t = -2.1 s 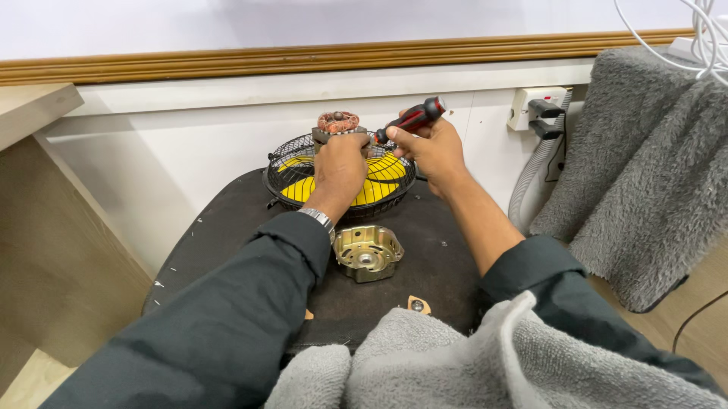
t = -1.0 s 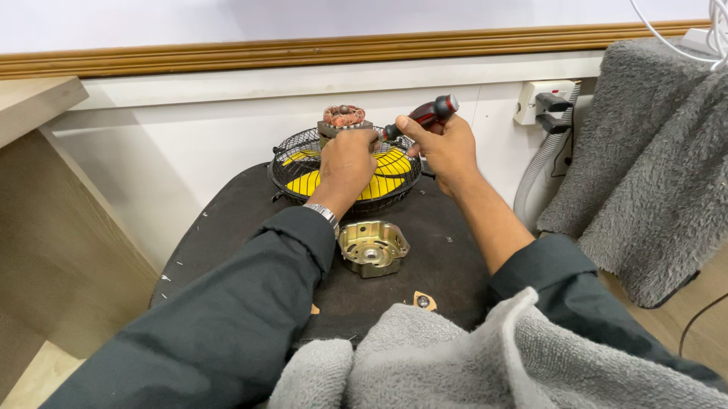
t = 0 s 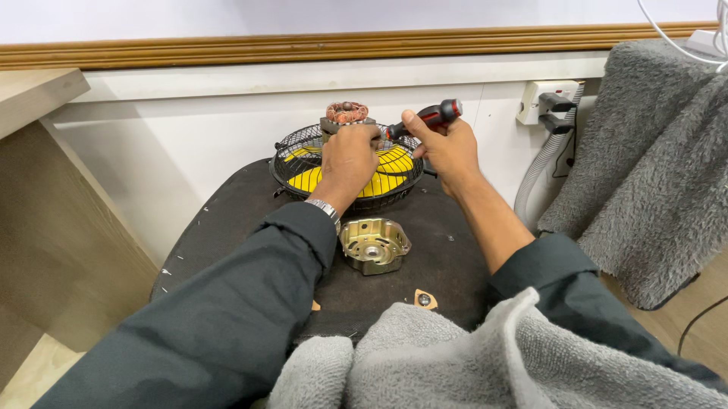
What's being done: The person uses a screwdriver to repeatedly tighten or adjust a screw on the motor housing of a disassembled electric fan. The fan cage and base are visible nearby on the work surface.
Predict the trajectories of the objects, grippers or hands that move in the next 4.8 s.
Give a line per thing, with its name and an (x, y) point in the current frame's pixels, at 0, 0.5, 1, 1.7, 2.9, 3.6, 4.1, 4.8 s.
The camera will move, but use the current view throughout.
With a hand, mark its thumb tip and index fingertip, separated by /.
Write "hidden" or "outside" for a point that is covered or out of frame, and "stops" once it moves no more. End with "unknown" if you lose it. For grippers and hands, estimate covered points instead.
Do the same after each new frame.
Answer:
right hand: (407, 118)/(414, 126) (407, 122)/(413, 117) (424, 111)/(426, 106) (404, 127)/(411, 110) (409, 122)/(414, 104) (405, 119)/(414, 114) (406, 119)/(410, 110) (404, 114)/(411, 116)

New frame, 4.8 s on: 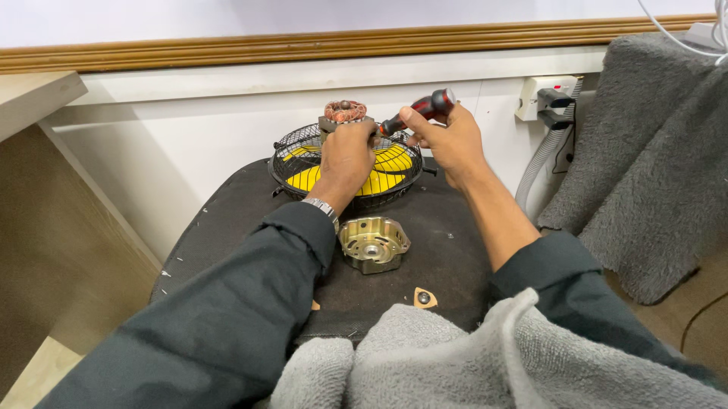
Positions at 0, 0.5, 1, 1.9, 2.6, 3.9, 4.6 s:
right hand: (404, 113)/(410, 115) (408, 115)/(415, 104) (411, 112)/(420, 107) (408, 118)/(420, 118) (411, 117)/(416, 106) (408, 120)/(414, 100) (407, 119)/(412, 124)

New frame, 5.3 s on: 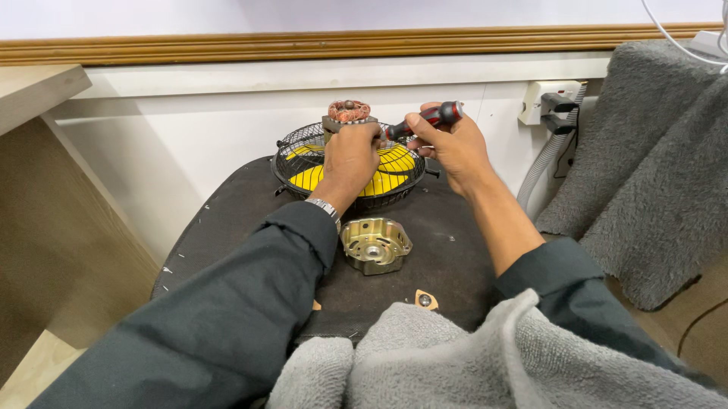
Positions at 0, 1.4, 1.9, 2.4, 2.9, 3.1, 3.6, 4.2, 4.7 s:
right hand: (414, 118)/(421, 113) (416, 112)/(420, 117) (418, 112)/(418, 119) (415, 117)/(421, 110) (415, 114)/(425, 107) (422, 117)/(426, 99) (422, 115)/(424, 105) (414, 117)/(421, 123) (412, 120)/(418, 124)

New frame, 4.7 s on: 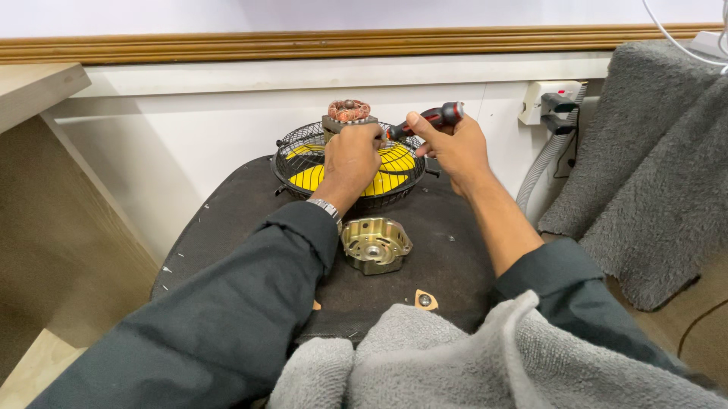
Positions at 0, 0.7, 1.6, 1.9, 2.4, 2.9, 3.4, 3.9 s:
right hand: (412, 120)/(418, 123) (420, 122)/(422, 105) (420, 126)/(422, 115) (415, 120)/(422, 120) (416, 118)/(423, 120) (422, 125)/(425, 102) (414, 125)/(423, 105) (414, 122)/(421, 107)

